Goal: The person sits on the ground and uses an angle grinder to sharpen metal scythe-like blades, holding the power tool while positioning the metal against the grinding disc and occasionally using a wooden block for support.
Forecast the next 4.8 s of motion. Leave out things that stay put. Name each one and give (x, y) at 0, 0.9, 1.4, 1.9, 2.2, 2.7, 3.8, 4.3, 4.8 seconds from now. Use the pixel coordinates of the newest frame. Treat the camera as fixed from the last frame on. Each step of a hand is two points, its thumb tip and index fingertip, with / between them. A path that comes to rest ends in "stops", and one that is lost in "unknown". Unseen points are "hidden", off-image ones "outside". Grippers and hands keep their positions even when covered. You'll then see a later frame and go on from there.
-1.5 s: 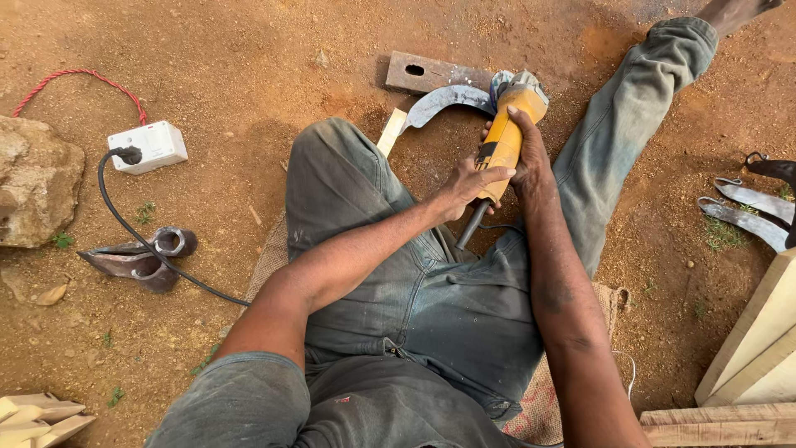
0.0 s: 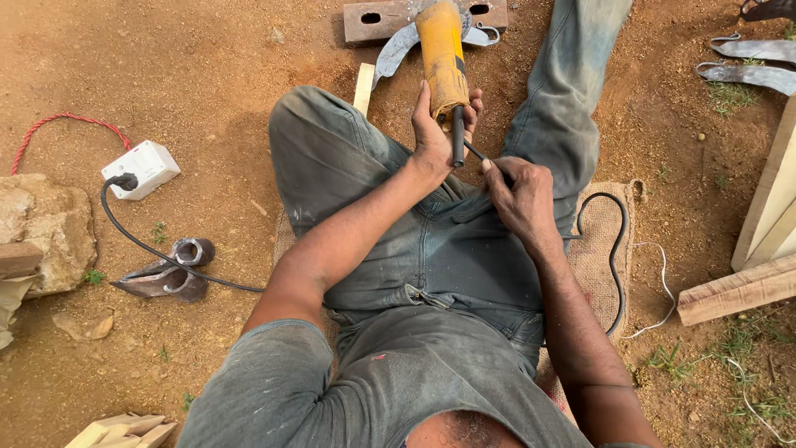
yellow angle grinder with black cord: (442, 56) (446, 56) (447, 50) (459, 56) (458, 54) (461, 56) (465, 52) (460, 65) (465, 102)
left hand: (422, 80)/(467, 87) (433, 83)/(470, 106) (471, 96)/(474, 109) (471, 107)/(494, 123) (477, 105)/(485, 119) (485, 125)/(490, 120) (483, 118)/(500, 119) (483, 137)/(497, 134) (503, 157)/(491, 160)
right hand: (482, 166)/(486, 177) (463, 176)/(465, 188) (467, 155)/(484, 172) (473, 158)/(480, 175) (465, 162)/(478, 177) (490, 153)/(481, 177) (496, 150)/(483, 166) (484, 164)/(481, 183) (479, 190)/(480, 200)

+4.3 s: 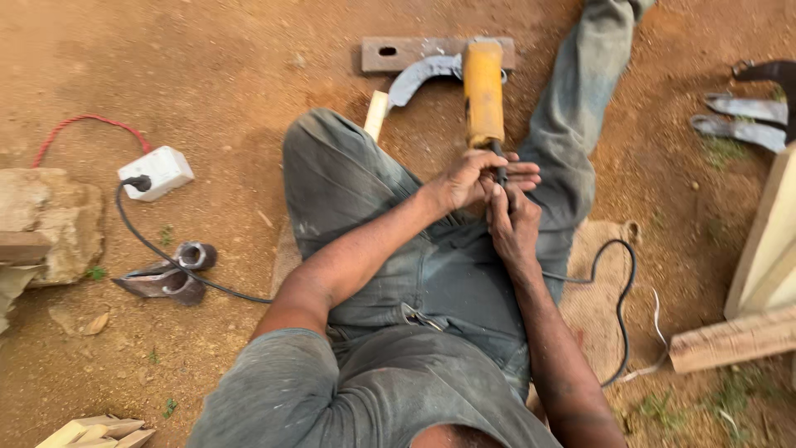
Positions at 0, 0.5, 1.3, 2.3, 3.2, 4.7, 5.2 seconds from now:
yellow angle grinder with black cord: (484, 92) (486, 127) (494, 104) (499, 98) (497, 95) (495, 97) (489, 108)
left hand: (500, 163)/(513, 160) (517, 183)/(505, 186) (506, 165)/(512, 177) (507, 154)/(521, 170) (510, 164)/(516, 177) (514, 175)/(516, 181) (493, 182)/(499, 188)
right hand: (499, 187)/(494, 205) (492, 212)/(492, 222) (504, 196)/(498, 216) (503, 190)/(498, 205) (506, 190)/(498, 205) (499, 194)/(498, 210) (485, 203)/(493, 216)

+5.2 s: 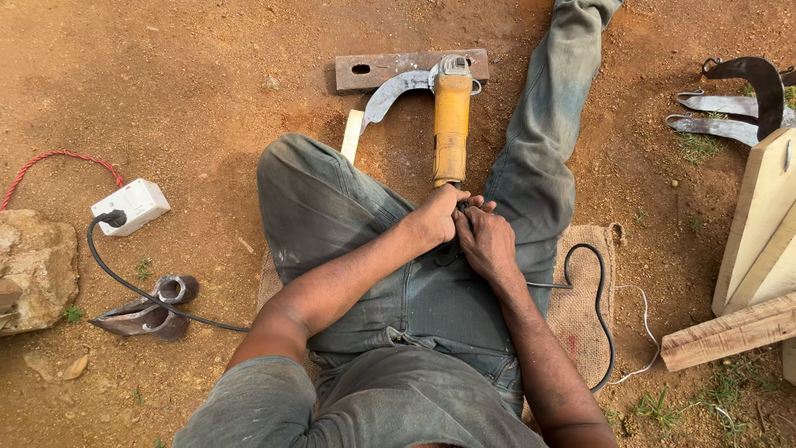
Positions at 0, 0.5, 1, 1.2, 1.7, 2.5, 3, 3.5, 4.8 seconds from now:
yellow angle grinder with black cord: (451, 121) (446, 112) (447, 102) (446, 102) (434, 100) (440, 116) (456, 122) (474, 130) (473, 134)
piece of white string: (648, 331) (648, 331) (648, 331) (648, 331) (643, 326) (722, 317) (601, 234) (509, 216) (525, 202)
left hand: (466, 193)/(473, 198) (459, 182)/(465, 193) (454, 177)/(462, 185) (458, 180)/(462, 187) (461, 187)/(464, 190) (462, 194)/(460, 199) (477, 205)/(461, 223) (516, 191)/(519, 194) (519, 197)/(516, 197)
right hand: (457, 217)/(468, 229) (458, 210)/(467, 223) (467, 210)/(478, 216) (586, 210)/(586, 210) (630, 298)/(632, 298) (755, 319)/(729, 304) (591, 240)/(576, 230) (507, 233)/(509, 227) (537, 204)/(534, 205)

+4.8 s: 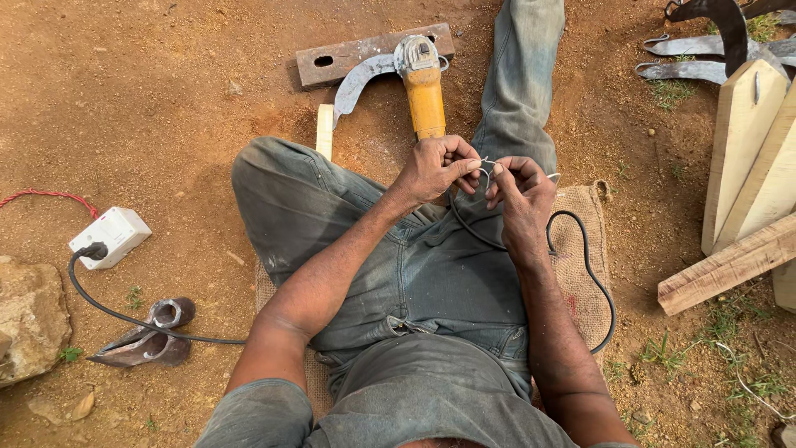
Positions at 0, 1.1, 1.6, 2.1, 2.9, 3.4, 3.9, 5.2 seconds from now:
piece of white string: (488, 167) (513, 145) (423, 27) (695, 217) (449, 118) (443, 139) (449, 123) (430, 133)
thin white string strand: hidden hidden outside (726, 184) (721, 253) stops
left hand: (479, 162)/(477, 163) (289, 86)/(298, 85) (393, 52)/(395, 54) (671, 229)/(684, 204) (439, 136)/(434, 142) (434, 104)/(435, 115) (434, 87)/(443, 89) (424, 128)/(423, 126)
right hand: (496, 166)/(494, 167) (785, 231)/(783, 222) outside outside/(792, 190) (588, 124)/(601, 107) (453, 130)/(451, 136) (448, 116)/(448, 131) (439, 148)/(438, 108)

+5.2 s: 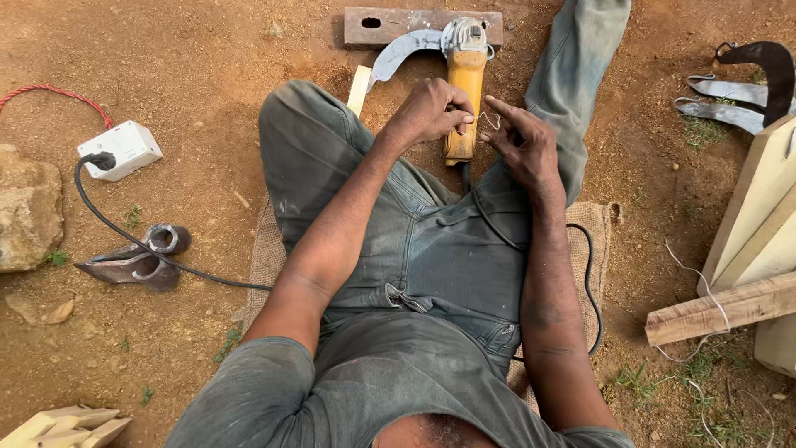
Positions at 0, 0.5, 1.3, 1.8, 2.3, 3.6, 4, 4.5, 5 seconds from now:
yellow angle grinder with black cord: (465, 90) (465, 90) (467, 87) (480, 60) (495, 53) stops
piece of white string: (486, 119) (474, 136) (479, 144) (525, 111) (554, 119) (552, 124) (545, 133) stops
left hand: (468, 114)/(467, 113) (462, 144)/(460, 135) (481, 156)/(476, 163) (532, 114)/(518, 124) (543, 128)/(539, 138) (548, 131)/(541, 142) (534, 131)/(520, 138) (539, 132)/(525, 141) (539, 137)/(527, 145)
right hand: (481, 138)/(491, 97) (484, 136)/(490, 129) (488, 136)/(495, 130) (540, 111)/(546, 114) (570, 114)/(570, 121) (571, 146)/(565, 152) (573, 155)/(580, 153) (529, 172)/(547, 156) (536, 165)/(566, 153)

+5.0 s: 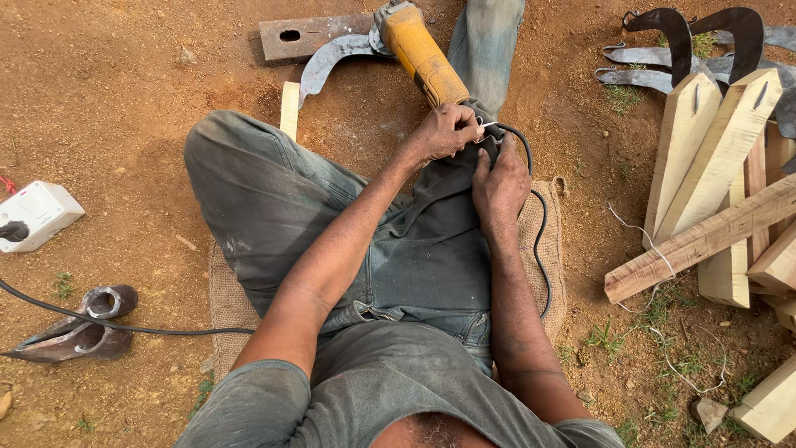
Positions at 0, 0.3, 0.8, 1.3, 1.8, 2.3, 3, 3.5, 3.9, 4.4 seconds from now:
piece of white string: (485, 124) (483, 122) (487, 117) (490, 95) (490, 122) (498, 125) (490, 122) (491, 125) (489, 130) (487, 135)
left hand: (482, 129)/(472, 138) (478, 130)/(475, 138) (471, 109)/(466, 113) (468, 86)/(465, 96) (485, 122)/(483, 127) (488, 137)/(479, 135) (495, 131)/(496, 120) (497, 127)/(495, 106) (493, 127)/(481, 116) (485, 136)/(477, 142)
right hand: (484, 156)/(510, 139) (496, 145)/(507, 138) (517, 124)/(521, 113) (534, 109)/(531, 111) (484, 134)/(487, 116) (514, 118)/(517, 117) (509, 133)/(506, 134) (493, 143)/(493, 142) (485, 146)/(488, 142) (477, 150)/(482, 142)

